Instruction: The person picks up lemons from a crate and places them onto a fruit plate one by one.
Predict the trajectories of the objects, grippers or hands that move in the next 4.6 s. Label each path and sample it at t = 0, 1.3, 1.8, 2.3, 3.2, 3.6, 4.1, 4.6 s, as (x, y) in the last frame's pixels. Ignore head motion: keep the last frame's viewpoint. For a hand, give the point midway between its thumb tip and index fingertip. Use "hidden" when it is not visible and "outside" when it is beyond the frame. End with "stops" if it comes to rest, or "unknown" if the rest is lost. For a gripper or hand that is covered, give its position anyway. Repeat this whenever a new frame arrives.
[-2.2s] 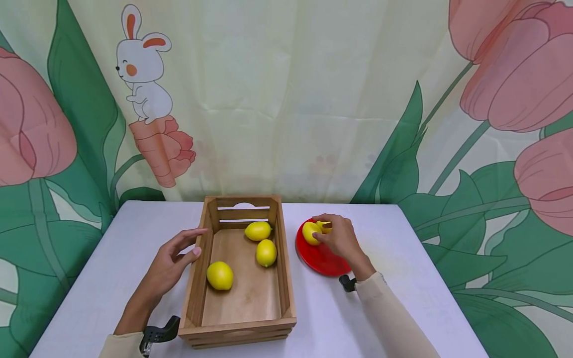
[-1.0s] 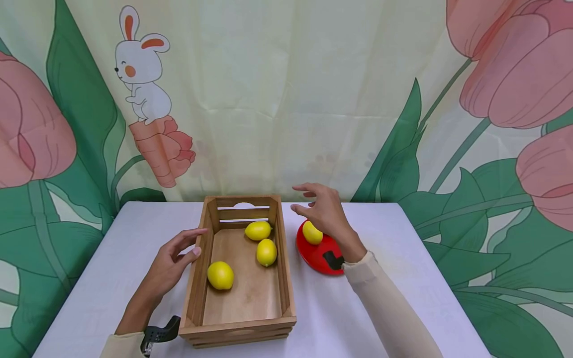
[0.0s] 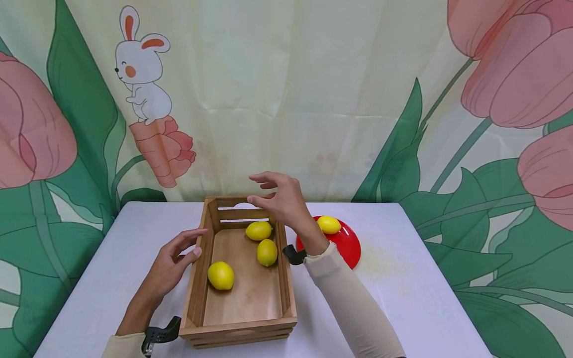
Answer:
yellow lemon: (221, 275) (221, 275) (221, 275) (221, 275) (220, 276) (222, 276) (223, 281) (230, 285)
right hand: (250, 189) (212, 211) (212, 231) (216, 249) (215, 269) (218, 272) (218, 279) (225, 286)

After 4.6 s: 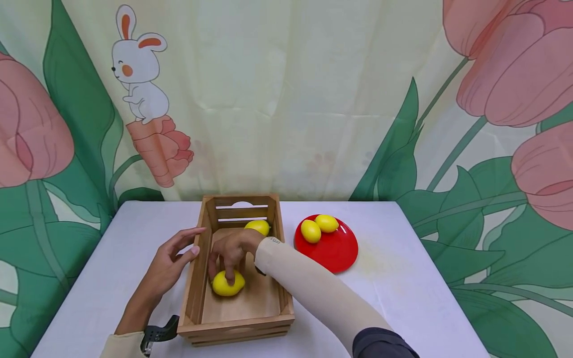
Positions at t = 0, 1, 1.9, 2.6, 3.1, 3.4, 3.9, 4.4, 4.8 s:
yellow lemon: (228, 283) (226, 289) (227, 284) (233, 274) (245, 264) (253, 259) (268, 250) (285, 241) (299, 234)
right hand: (224, 284) (221, 291) (222, 287) (229, 275) (242, 263) (250, 258) (266, 247) (286, 239) (301, 232)

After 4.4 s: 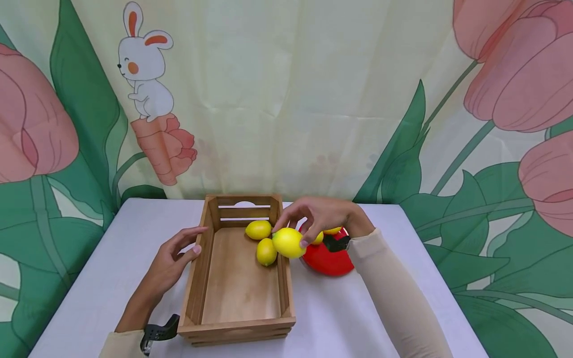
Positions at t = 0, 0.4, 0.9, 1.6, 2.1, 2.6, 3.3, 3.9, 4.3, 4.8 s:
yellow lemon: (289, 243) (302, 236) (315, 230) (332, 231) (333, 240) stops
right hand: (290, 241) (305, 234) (320, 228) (336, 228) (337, 237) (338, 242) (335, 239) (338, 235) (341, 225) (333, 206)

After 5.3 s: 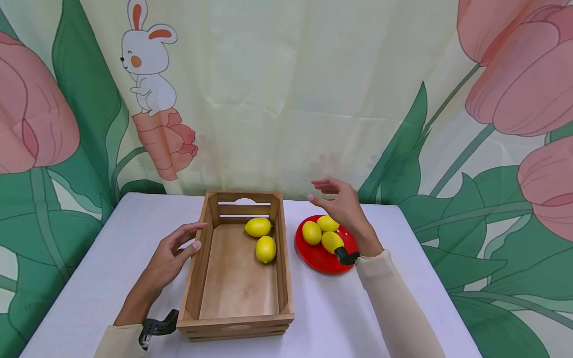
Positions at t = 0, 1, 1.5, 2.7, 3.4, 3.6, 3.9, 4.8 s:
yellow lemon: (258, 227) (258, 227) (258, 227) (258, 227) (245, 243) (244, 243) (242, 242) (239, 251)
right hand: (314, 191) (255, 179) (235, 183) (232, 222) (236, 235) (240, 238) (241, 239) (238, 252)

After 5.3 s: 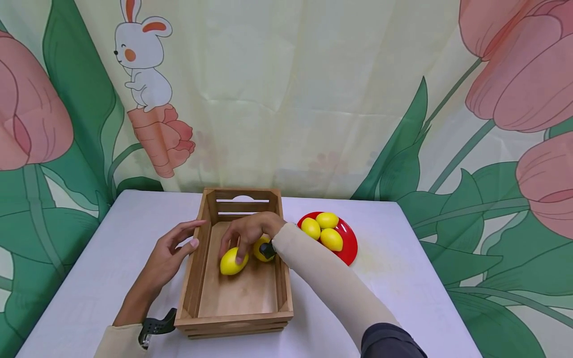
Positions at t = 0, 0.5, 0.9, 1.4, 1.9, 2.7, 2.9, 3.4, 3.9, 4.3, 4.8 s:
yellow lemon: (234, 261) (230, 268) (227, 267) (220, 257) (227, 253) (247, 243) (254, 239) (267, 236) (278, 232) (291, 227) (302, 223)
right hand: (230, 262) (226, 267) (224, 266) (217, 255) (224, 252) (246, 241) (252, 239) (268, 234) (280, 230) (293, 224) (305, 221)

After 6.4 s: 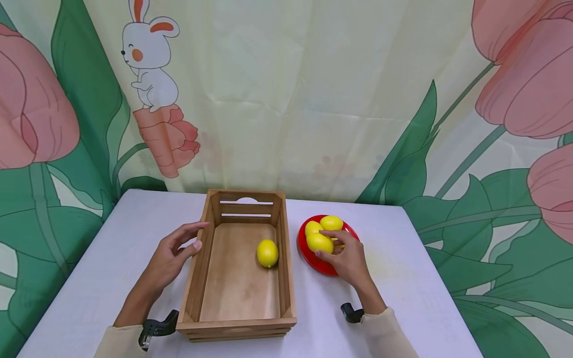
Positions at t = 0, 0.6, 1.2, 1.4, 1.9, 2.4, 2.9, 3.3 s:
yellow lemon: (320, 244) (323, 250) (323, 254) stops
right hand: (322, 243) (323, 250) (323, 254) (324, 254) (327, 254) (330, 249) (321, 235) (307, 220)

